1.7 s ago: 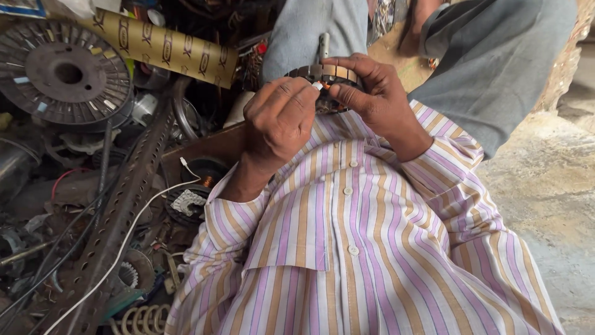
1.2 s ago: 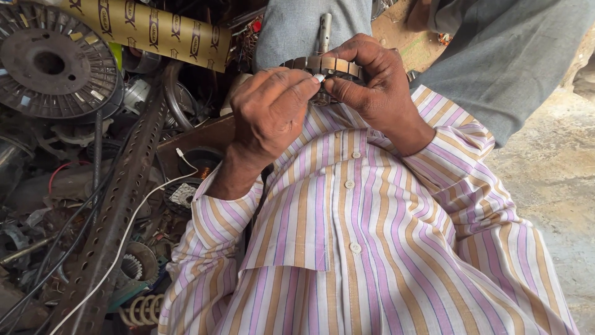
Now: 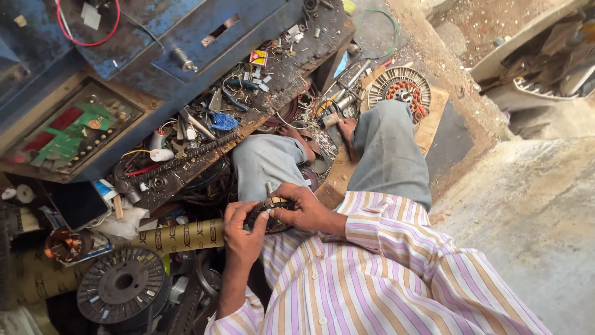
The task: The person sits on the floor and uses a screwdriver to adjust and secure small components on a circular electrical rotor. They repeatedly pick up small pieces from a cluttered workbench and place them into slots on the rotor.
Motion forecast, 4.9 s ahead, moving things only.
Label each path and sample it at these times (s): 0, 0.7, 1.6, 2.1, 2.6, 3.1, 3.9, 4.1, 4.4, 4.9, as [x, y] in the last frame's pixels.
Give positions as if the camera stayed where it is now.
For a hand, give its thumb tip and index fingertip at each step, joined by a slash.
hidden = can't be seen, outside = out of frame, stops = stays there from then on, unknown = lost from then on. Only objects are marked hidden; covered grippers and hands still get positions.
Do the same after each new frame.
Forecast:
circular metal rotor with copper coils and shaft: [271, 215] [266, 210] [272, 210] [272, 210] [276, 211] [279, 223] [273, 219] [270, 217] [263, 219] [260, 221]
left hand: [265, 214]/[258, 204] [264, 200]/[258, 192] [264, 213]/[268, 200] [262, 213]/[253, 195] [266, 210]/[254, 194] [270, 231]/[266, 222] [225, 166]/[208, 152] unknown
right hand: [273, 214]/[271, 202] [266, 206]/[265, 194] [268, 213]/[262, 196] [266, 207]/[266, 197] [276, 222]/[269, 197] [284, 230]/[272, 217] [273, 219]/[266, 207] [270, 218]/[264, 206] [257, 220]/[250, 209] [260, 224]/[248, 204]

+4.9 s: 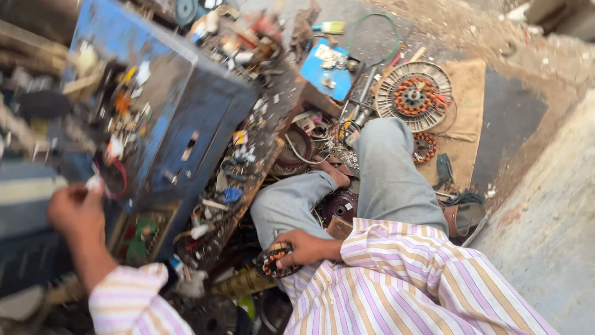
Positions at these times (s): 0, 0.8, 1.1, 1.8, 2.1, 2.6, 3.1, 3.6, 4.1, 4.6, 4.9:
circular metal rotor with copper coils and shaft: [278, 261] [279, 256] [279, 268] [291, 266] [291, 266] [291, 266] [291, 266] [291, 266] [291, 265] [288, 268] [287, 270]
small white insulation paper piece: [95, 184] [80, 183] [252, 227] [279, 223] [278, 227] [286, 236] [285, 227] [270, 227] [266, 270] [277, 273] [280, 275]
left hand: [104, 174]/[89, 168] [71, 173]/[72, 166] [255, 226]/[250, 213] [282, 217]/[279, 209] [279, 221]/[271, 211] [286, 234]/[279, 227] [287, 228]/[278, 221] [267, 222]/[264, 217] [265, 273]/[258, 272] [278, 279]/[274, 276] [277, 280]/[277, 276]
right hand: [270, 266]/[261, 251] [272, 261]/[260, 244] [273, 277]/[259, 264] [274, 222]/[270, 216] [279, 226]/[276, 222] [289, 237]/[287, 232] [288, 229]/[287, 223] [283, 242]/[274, 226] [298, 265]/[288, 253] [298, 266]/[290, 258] [296, 270]/[290, 261]

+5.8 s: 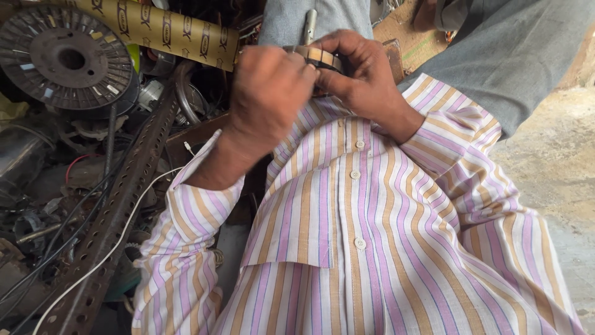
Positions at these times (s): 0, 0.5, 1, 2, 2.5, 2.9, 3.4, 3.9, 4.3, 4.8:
circular metal rotor with copper coils and shaft: [311, 65] [309, 65] [301, 69] [310, 71] [305, 73] [306, 67] [310, 70] [314, 72] [313, 71] [314, 78]
left hand: [308, 77]/[303, 67] [310, 63]/[297, 44] [279, 72]/[294, 58] [302, 73]/[296, 61] [301, 47]/outside unknown
right hand: [314, 78]/[312, 58] [316, 70]/[317, 54] [311, 83]/[302, 49] [319, 78]/[313, 55] [316, 72]/[313, 43] [314, 49]/[316, 32] [313, 52]/[314, 35] [315, 52]/[315, 38] [317, 55]/[316, 37] [344, 11]/outside

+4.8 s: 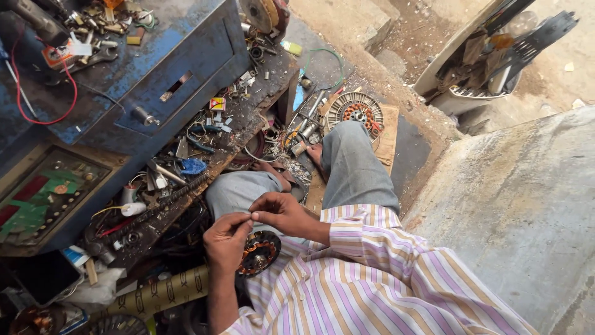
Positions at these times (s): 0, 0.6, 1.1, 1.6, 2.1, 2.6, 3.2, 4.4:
small white insulation paper piece: [250, 217] [248, 222] [247, 230] [244, 225] [235, 219] [242, 259] [247, 258] [254, 253]
left hand: [248, 221]/[247, 215] [246, 224]/[239, 209] [244, 232]/[235, 216] [243, 228]/[225, 213] [233, 223]/[224, 215] [238, 265]/[234, 263] [243, 264]/[243, 259] [250, 258]/[236, 248]
right hand: [251, 216]/[246, 208] [254, 224]/[249, 218] [251, 231]/[248, 224] [247, 226]/[245, 217] [245, 233]/[238, 218] [265, 255]/[252, 243] [261, 256]/[253, 247] [265, 253]/[255, 243]

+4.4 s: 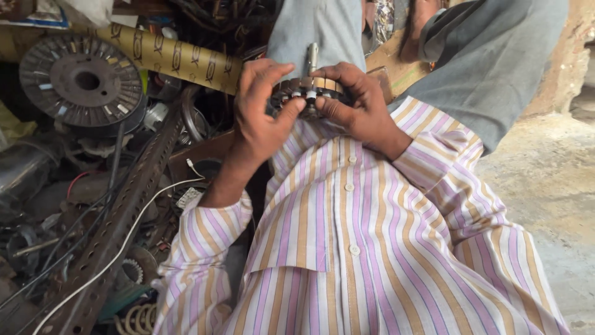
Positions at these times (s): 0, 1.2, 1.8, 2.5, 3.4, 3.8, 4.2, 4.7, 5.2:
circular metal rotor with copper coils and shaft: [310, 94] [310, 94] [303, 91] [318, 76] [374, 97] [368, 98] [367, 97] [355, 85] [311, 54]
left hand: [306, 99]/[297, 75] [292, 103]/[304, 89] [297, 94]/[308, 86] [279, 80]/[281, 59] [335, 127]/[330, 109] [320, 101]/[314, 89] [345, 113]/[339, 100] [348, 147]/[279, 56] [334, 103]/outside
right hand: [320, 102]/[316, 81] [318, 103]/[305, 76] [317, 100]/[314, 76] [351, 63]/[339, 46] [454, 76]/[376, 48] [444, 74]/[371, 50] [435, 73]/[367, 51] [391, 129]/[391, 34] [339, 104]/[351, 53]

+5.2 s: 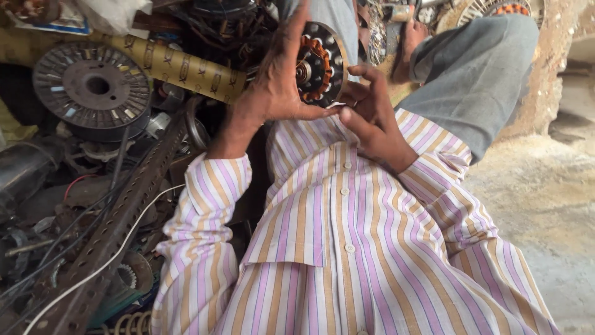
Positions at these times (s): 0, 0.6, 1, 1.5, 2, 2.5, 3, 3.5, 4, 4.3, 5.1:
circular metal rotor with copper coils and shaft: [313, 67] [306, 71] [309, 61] [307, 59] [308, 51] [305, 55] [307, 56] [309, 57] [310, 60] [310, 60] [312, 65]
left hand: [332, 114]/[303, 7] [322, 83]/[305, 59] [299, 66]/[297, 65] [291, 67]/[290, 66] [294, 61]/[295, 51] [318, 53]/[316, 51] [317, 52]/[316, 52] [321, 53]/[320, 50] [305, 49]/[305, 49] [314, 48]/[314, 44] [320, 50]/[318, 45]
right hand: [338, 113]/[348, 68] [322, 104]/[326, 81] [326, 92]/[342, 53] [315, 83]/[337, 44] [315, 69]/[318, 56] [333, 50]/[338, 41] [329, 53]/[335, 50] [327, 57]/[334, 53] [349, 44]/[347, 42] [339, 52]/[333, 46] [338, 49]/[333, 56]

